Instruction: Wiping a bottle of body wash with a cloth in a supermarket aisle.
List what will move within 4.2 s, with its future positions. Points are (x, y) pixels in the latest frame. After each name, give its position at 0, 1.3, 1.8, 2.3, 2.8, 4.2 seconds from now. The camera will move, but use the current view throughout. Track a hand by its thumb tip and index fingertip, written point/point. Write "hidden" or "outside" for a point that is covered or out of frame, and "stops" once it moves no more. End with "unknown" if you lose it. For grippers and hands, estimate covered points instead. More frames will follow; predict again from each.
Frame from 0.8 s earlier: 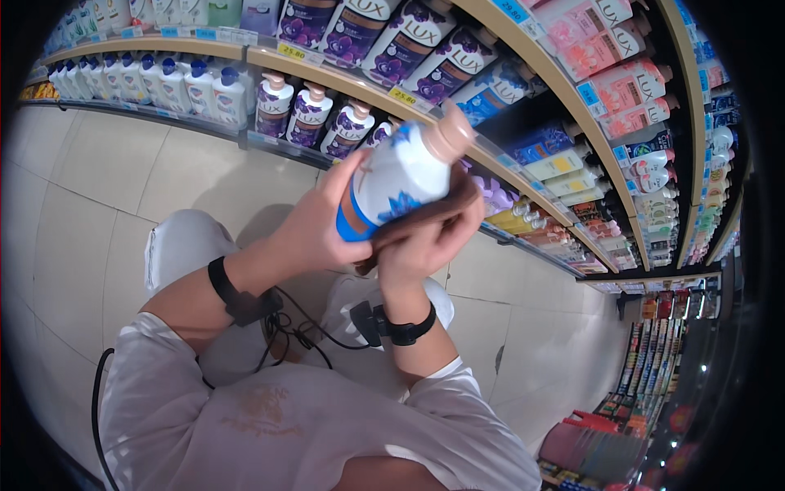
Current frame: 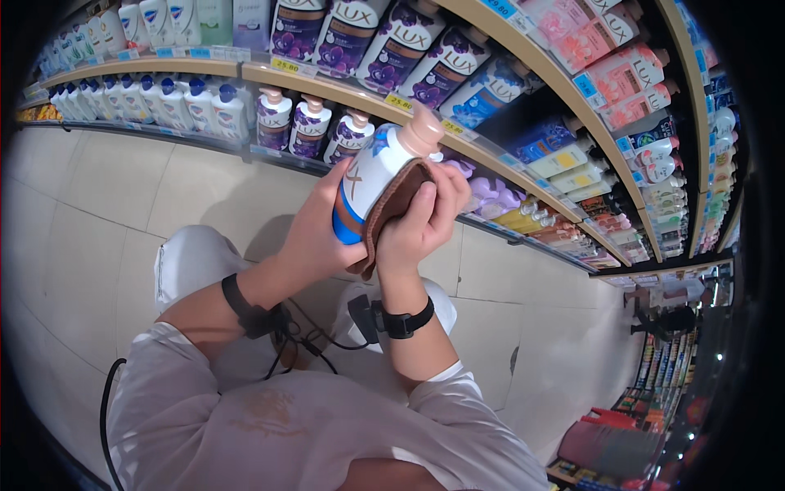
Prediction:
blue and white LUX body wash pump bottle: (374, 178) (253, 140) (260, 100) (285, 101) (288, 119) (310, 153)
brown cloth: (392, 206) (364, 192) (320, 195) (339, 238) (356, 222) (352, 203)
left hand: (374, 238)/(344, 159) (200, 115)/(277, 105) (281, 125)/(258, 101) (324, 141)/(266, 90) (259, 123)/(304, 105) (279, 171)/(308, 135)
right hand: (416, 182)/(422, 156) (379, 168)/(363, 143) (341, 155)/(352, 131) (324, 190)/(342, 161) (334, 181)/(352, 163) (346, 169)/(340, 150)

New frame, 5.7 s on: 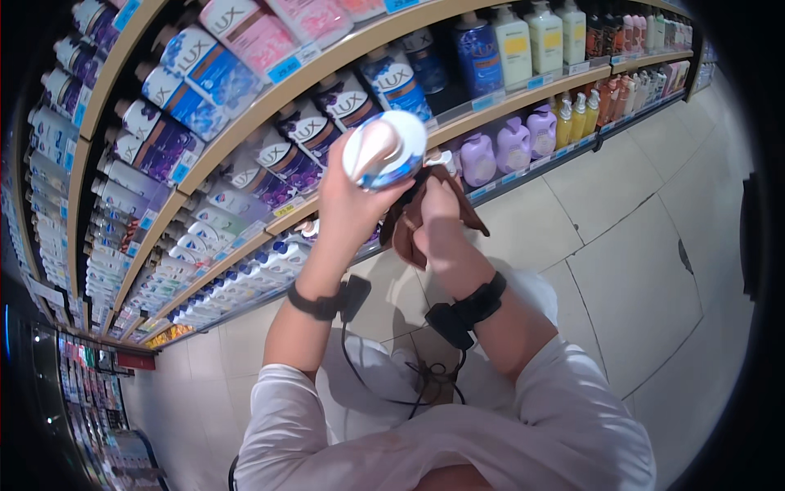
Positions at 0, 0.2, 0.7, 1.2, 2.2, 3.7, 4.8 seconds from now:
blue and white LUX body wash pump bottle: (385, 152) (428, 89) (442, 64) (444, 72) (449, 82) (438, 74) (438, 74)
brown cloth: (423, 215) (461, 168) (436, 179) (431, 182) (429, 182) (385, 257) (433, 238)
left hand: (407, 183)/(360, 129) (445, 111)/(405, 66) (456, 74)/(424, 42) (450, 66)/(423, 53) (434, 62)/(432, 42) (399, 264)/(387, 235) (416, 221)/(420, 203)
right hand: (426, 174)/(417, 172) (454, 154)/(449, 153) (440, 159)/(429, 158) (428, 166)/(418, 164) (420, 171)/(414, 173) (385, 265)/(393, 260) (546, 463)/(550, 457)

